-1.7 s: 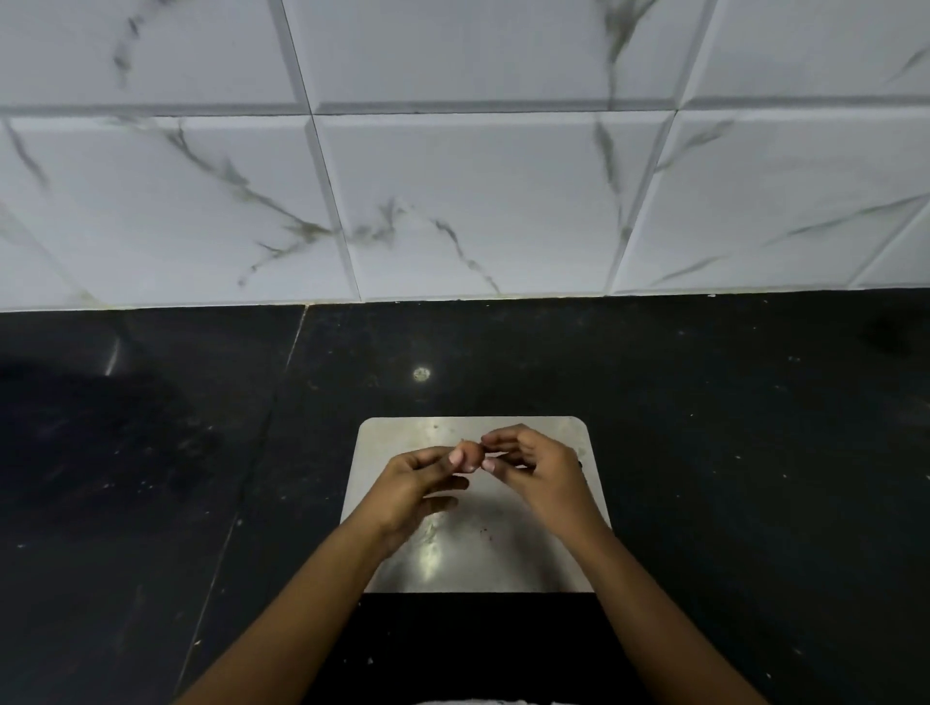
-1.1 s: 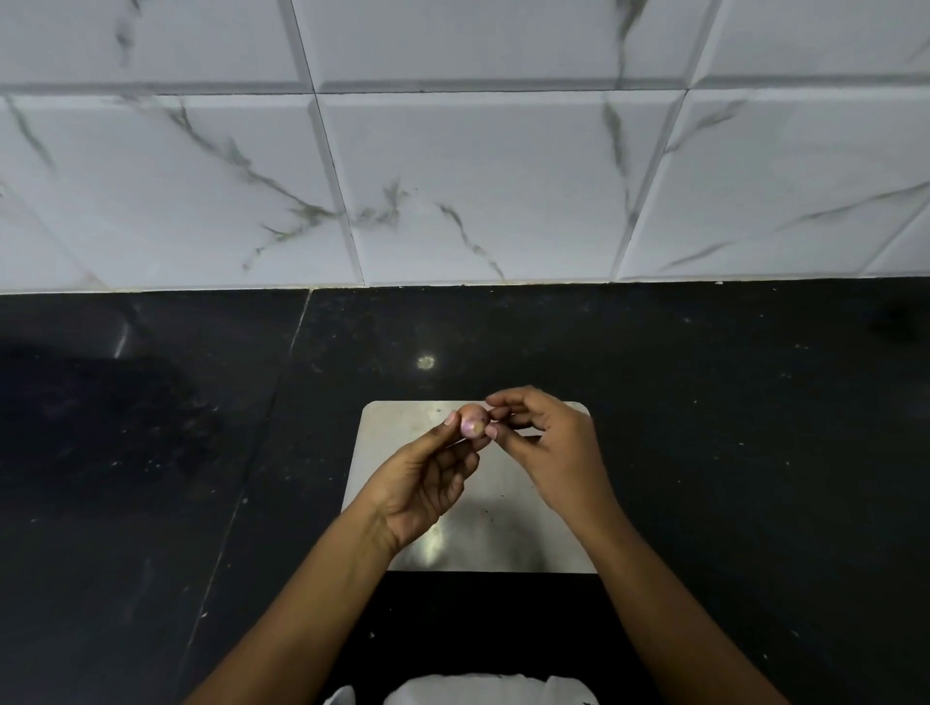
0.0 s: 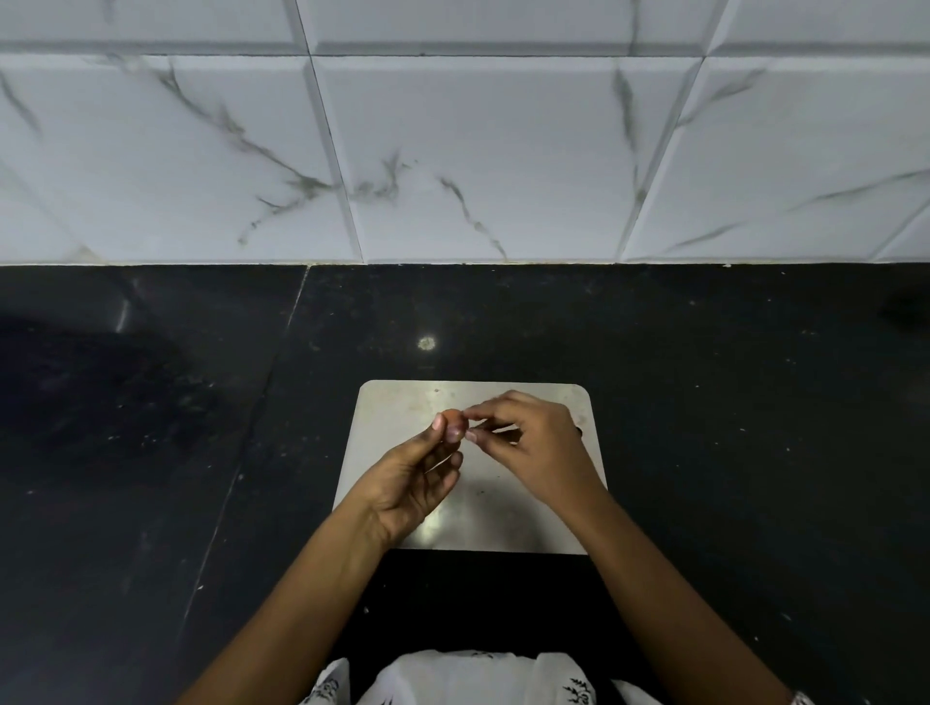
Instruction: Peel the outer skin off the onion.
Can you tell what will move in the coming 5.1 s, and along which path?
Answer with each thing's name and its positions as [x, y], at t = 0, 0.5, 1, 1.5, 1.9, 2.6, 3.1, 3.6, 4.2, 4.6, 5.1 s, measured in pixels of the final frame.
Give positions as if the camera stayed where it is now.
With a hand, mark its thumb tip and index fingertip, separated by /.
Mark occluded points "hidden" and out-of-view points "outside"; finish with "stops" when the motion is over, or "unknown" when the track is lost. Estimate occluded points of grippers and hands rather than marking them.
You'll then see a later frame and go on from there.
small red onion: [453, 426] [464, 427] [465, 435] [461, 417] [461, 417] [451, 420] [436, 438] [451, 448] [434, 446] [413, 444] [402, 409]
left hand: [445, 418]/[465, 431] [462, 430]/[478, 426] [455, 429]/[474, 437] [451, 409]/[469, 427] [458, 418]/[474, 409] [442, 429]/[475, 416] [425, 437]/[448, 437] [443, 431]/[463, 440] [441, 460]/[439, 424] [417, 457]/[423, 418] [408, 422]/[417, 391]
right hand: [466, 429]/[460, 407] [472, 422]/[474, 411] [484, 400]/[484, 398] [470, 413]/[472, 394] [465, 415]/[479, 408] [511, 392]/[508, 390] [513, 431]/[490, 433] [458, 442]/[450, 416] [453, 447]/[450, 427] [428, 431]/[434, 423] [417, 405]/[418, 386]

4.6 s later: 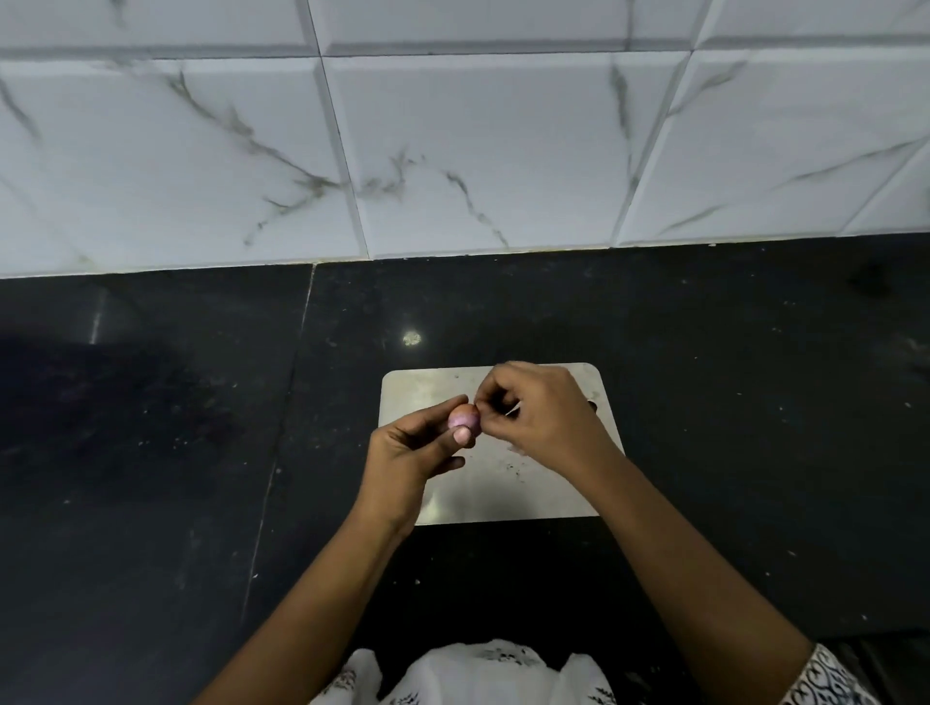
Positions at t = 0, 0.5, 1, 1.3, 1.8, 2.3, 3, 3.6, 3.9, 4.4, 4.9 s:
small red onion: [464, 420] [450, 390] [455, 399] [464, 399] [452, 417] [458, 406] [466, 403] [467, 401] [470, 403] [472, 404] [467, 393]
left hand: [468, 431]/[468, 397] [452, 402]/[456, 373] [457, 411]/[459, 377] [463, 415]/[466, 379] [447, 429]/[454, 395] [459, 423]/[456, 390] [457, 410]/[465, 387] [455, 410]/[463, 385] [461, 412]/[468, 385] [462, 411]/[472, 386] [459, 399]/[464, 373]
right hand: [473, 408]/[478, 401] [463, 385]/[460, 368] [466, 402]/[474, 390] [477, 381]/[479, 373] [511, 414]/[496, 411] [471, 404]/[463, 380] [487, 387]/[478, 380] [478, 396]/[474, 380] [482, 396]/[479, 382] [489, 389]/[486, 386] [477, 387]/[474, 370]

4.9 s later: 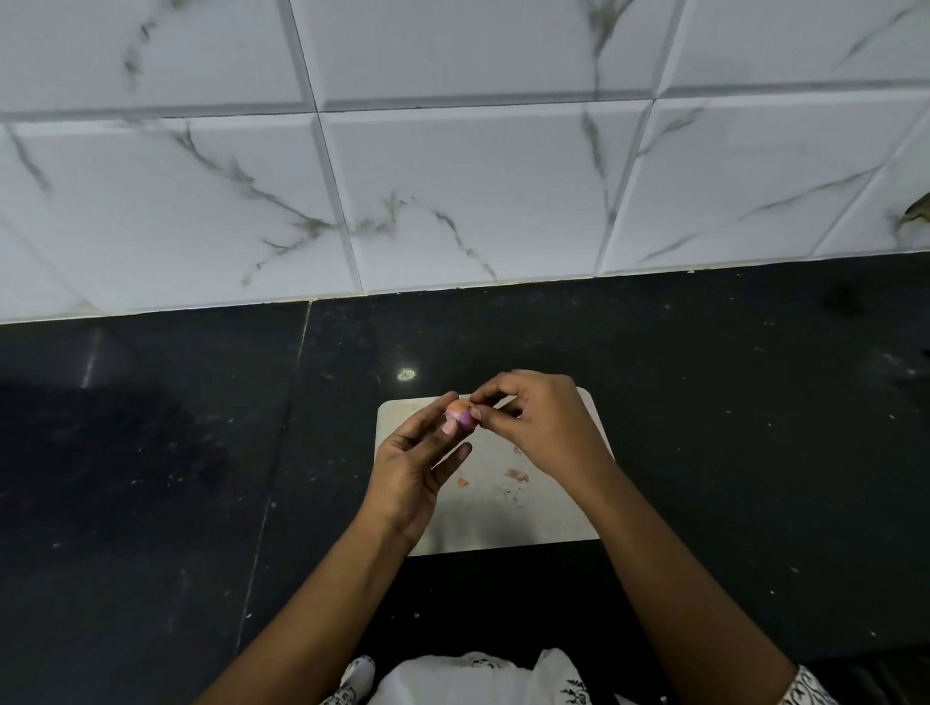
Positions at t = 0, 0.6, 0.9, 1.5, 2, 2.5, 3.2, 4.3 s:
small red onion: [461, 416] [459, 415] [455, 412] [459, 418] [470, 418] [486, 426] [477, 424] [451, 427]
left hand: [453, 422]/[457, 396] [458, 419]/[460, 393] [448, 417]/[452, 392] [450, 420]/[459, 412] [469, 421]/[464, 409] [482, 425]/[484, 414] [478, 429]/[475, 414] [443, 428]/[450, 416]
right hand: [470, 409]/[467, 393] [459, 411]/[470, 399] [495, 392]/[492, 384] [486, 420]/[481, 405] [478, 411]/[476, 397] [496, 410]/[499, 406] [483, 417]/[488, 407] [498, 422]/[486, 417]

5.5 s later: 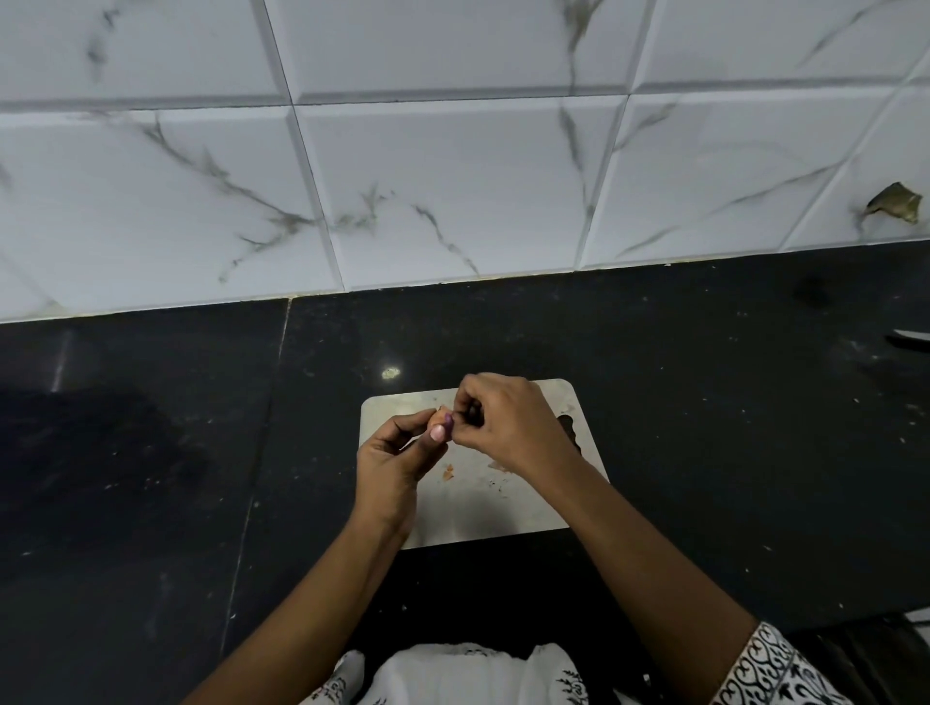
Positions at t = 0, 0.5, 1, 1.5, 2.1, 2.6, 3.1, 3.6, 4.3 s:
left hand: [446, 430]/[445, 413] [432, 419]/[437, 404] [428, 420]/[439, 400] [432, 412]/[444, 398] [435, 417]/[446, 404] [437, 410]/[444, 394] [434, 419]/[446, 396] [421, 414]/[440, 407] [428, 417]/[436, 397]
right hand: [445, 419]/[459, 409] [481, 421]/[479, 410] [449, 410]/[447, 396] [445, 406]/[444, 389] [454, 407]/[458, 402] [458, 404]/[454, 393] [461, 395]/[467, 390] [483, 415]/[473, 409] [444, 406]/[440, 384]

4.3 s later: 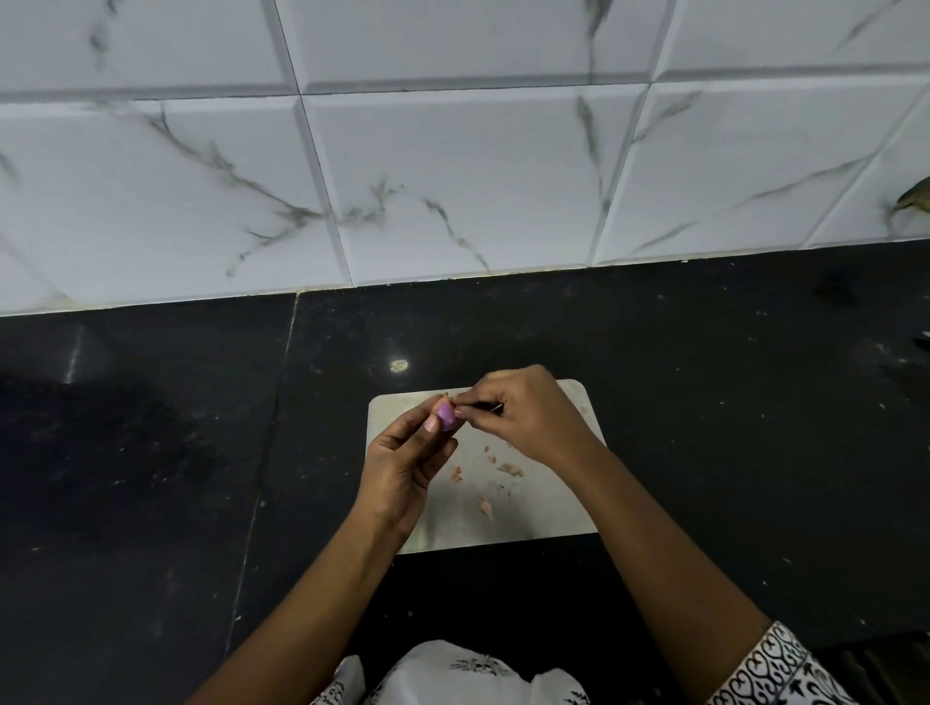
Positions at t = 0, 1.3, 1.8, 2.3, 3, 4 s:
left hand: [437, 421]/[445, 401] [439, 420]/[451, 397] [446, 424]/[460, 399] [451, 423]/[467, 402] [446, 425]/[465, 402] [443, 412]/[469, 414]
right hand: [454, 410]/[450, 387] [476, 400]/[470, 389] [466, 415]/[470, 404] [489, 388]/[491, 384] [497, 369]/[489, 371] [468, 428]/[461, 404]

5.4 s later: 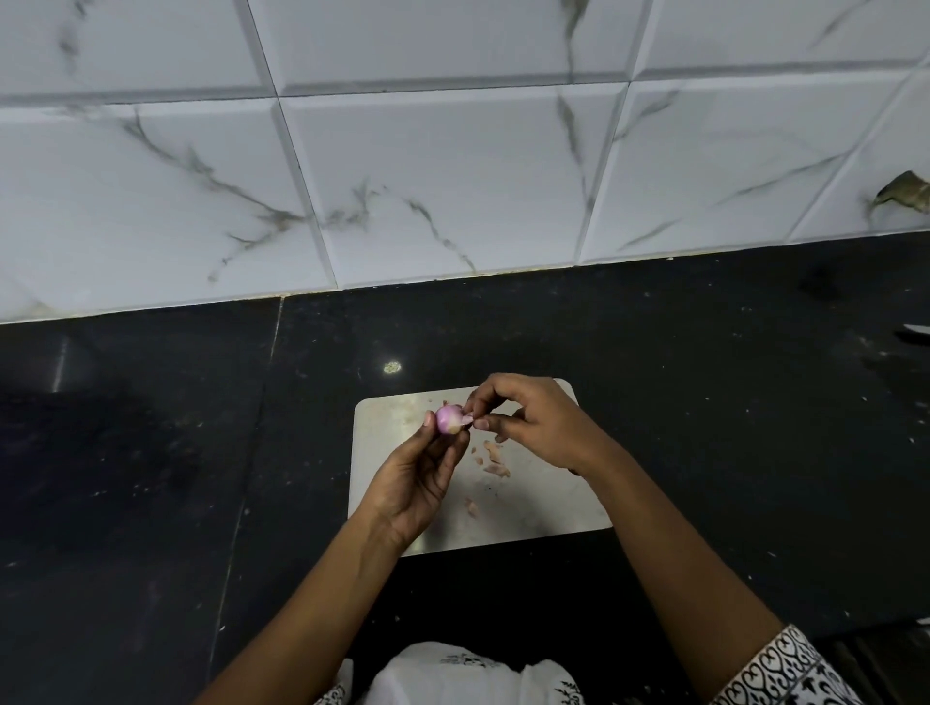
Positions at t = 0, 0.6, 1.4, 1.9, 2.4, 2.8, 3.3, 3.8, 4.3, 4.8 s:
left hand: [447, 414]/[464, 413] [441, 422]/[467, 406] [450, 426]/[459, 401] [453, 430]/[459, 402] [453, 429]/[450, 391] [457, 434]/[450, 391] [438, 421]/[446, 388] [430, 416]/[451, 396] [434, 415]/[454, 397] [421, 411]/[444, 402]
right hand: [474, 424]/[471, 416] [499, 415]/[474, 405] [466, 411]/[464, 401] [449, 410]/[470, 406] [462, 413]/[460, 384] [462, 412]/[457, 396] [494, 404]/[488, 396] [467, 402]/[459, 379] [458, 398]/[452, 390] [474, 410]/[476, 401]

